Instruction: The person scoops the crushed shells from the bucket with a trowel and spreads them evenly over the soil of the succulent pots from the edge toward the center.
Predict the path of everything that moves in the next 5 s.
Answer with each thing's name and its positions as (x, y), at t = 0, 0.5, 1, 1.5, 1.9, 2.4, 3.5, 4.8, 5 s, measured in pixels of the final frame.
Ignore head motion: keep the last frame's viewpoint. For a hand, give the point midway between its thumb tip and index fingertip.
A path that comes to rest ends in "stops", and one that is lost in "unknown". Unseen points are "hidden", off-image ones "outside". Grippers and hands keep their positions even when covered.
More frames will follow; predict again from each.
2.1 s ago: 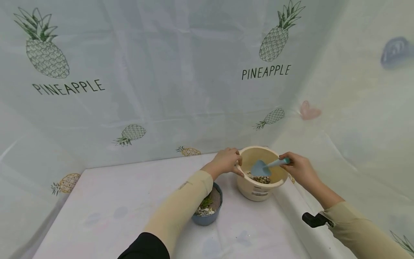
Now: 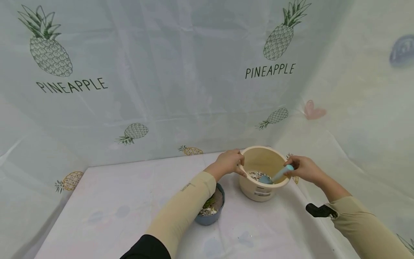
light blue trowel: (274, 178) (273, 176) (277, 173) (279, 170) (279, 169) (278, 167) (253, 170) (221, 192) (220, 192)
beige plastic bucket: (262, 175) (262, 175) (262, 175) (262, 175) (261, 174) (256, 171) (250, 166) stops
blue-gray succulent pot: (210, 206) (210, 206) (210, 206) (210, 206) (210, 206) (210, 206) (210, 206) (202, 204) (202, 204)
left hand: (247, 174) (247, 174) (247, 174) (247, 174) (246, 175) (244, 177) (204, 177) (196, 198) (195, 199)
right hand: (288, 172) (291, 169) (299, 166) (303, 162) (305, 164) (306, 165) (280, 170) (246, 190) (245, 191)

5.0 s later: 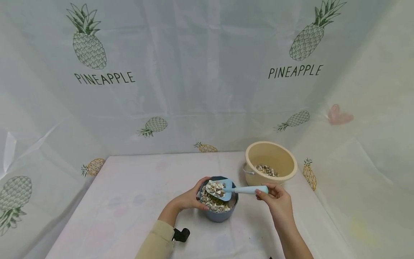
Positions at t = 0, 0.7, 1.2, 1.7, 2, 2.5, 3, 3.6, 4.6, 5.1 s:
light blue trowel: (237, 190) (234, 189) (231, 189) (231, 190) (229, 190) (224, 188) (221, 188) (216, 189) (218, 182) (218, 185)
left hand: (211, 194) (205, 199) (202, 198) (206, 195) (206, 196) (205, 198) stops
right hand: (262, 191) (259, 191) (255, 189) (255, 190) (252, 189) (245, 183) (239, 179) (231, 177) (232, 172) (234, 173)

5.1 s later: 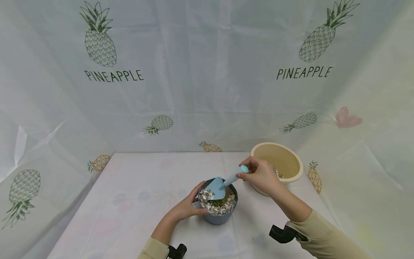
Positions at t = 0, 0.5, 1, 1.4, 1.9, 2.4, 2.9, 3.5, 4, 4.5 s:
light blue trowel: (224, 184) (227, 182) (228, 183) (232, 188) (255, 180) (280, 169) (294, 164) (294, 161) (287, 161) (286, 160)
right hand: (240, 173) (244, 173) (245, 174) (250, 178) (279, 173) (309, 165) (321, 161) (314, 160) (304, 159) (300, 162)

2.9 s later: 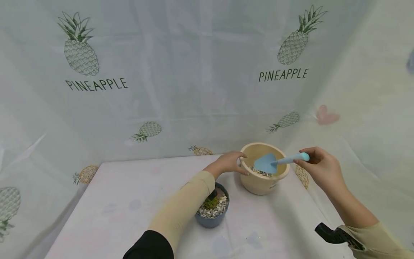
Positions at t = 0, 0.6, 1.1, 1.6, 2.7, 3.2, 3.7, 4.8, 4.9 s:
light blue trowel: (278, 162) (279, 159) (273, 159) (272, 159) (274, 168) stops
right hand: (302, 158) (297, 157) (288, 157) (285, 159) (285, 165) (286, 165) (290, 163) (295, 161) (296, 161)

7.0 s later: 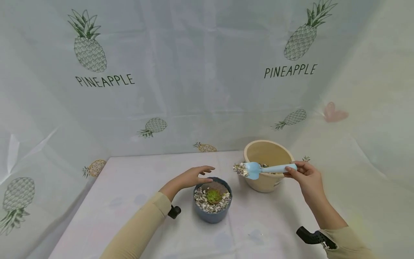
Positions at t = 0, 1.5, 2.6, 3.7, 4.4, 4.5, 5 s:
light blue trowel: (265, 170) (233, 197) (231, 200) (222, 196) (214, 189) (212, 189) (212, 192)
left hand: (215, 176) (206, 198) (198, 209) (198, 198) stops
right hand: (292, 168) (258, 198) (257, 203) (245, 196) (231, 184) (229, 183) (227, 188)

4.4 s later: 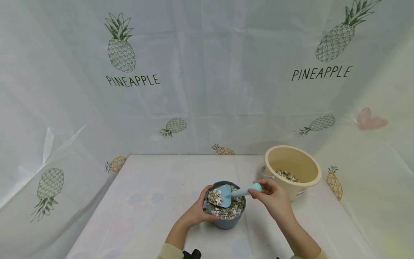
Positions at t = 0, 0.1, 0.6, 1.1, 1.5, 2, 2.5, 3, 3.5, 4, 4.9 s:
light blue trowel: (235, 194) (233, 193) (233, 196) (234, 197) (231, 187) (235, 191) (237, 189) (250, 185) (277, 172) (302, 162) (302, 166)
left hand: (217, 202) (217, 202) (217, 203) (217, 202) (217, 202) (217, 202) (217, 202) (216, 201) (228, 168) (269, 164) (279, 177)
right hand: (253, 190) (251, 189) (250, 193) (251, 191) (247, 179) (251, 181) (253, 181) (269, 177) (301, 165) (330, 159) (322, 165)

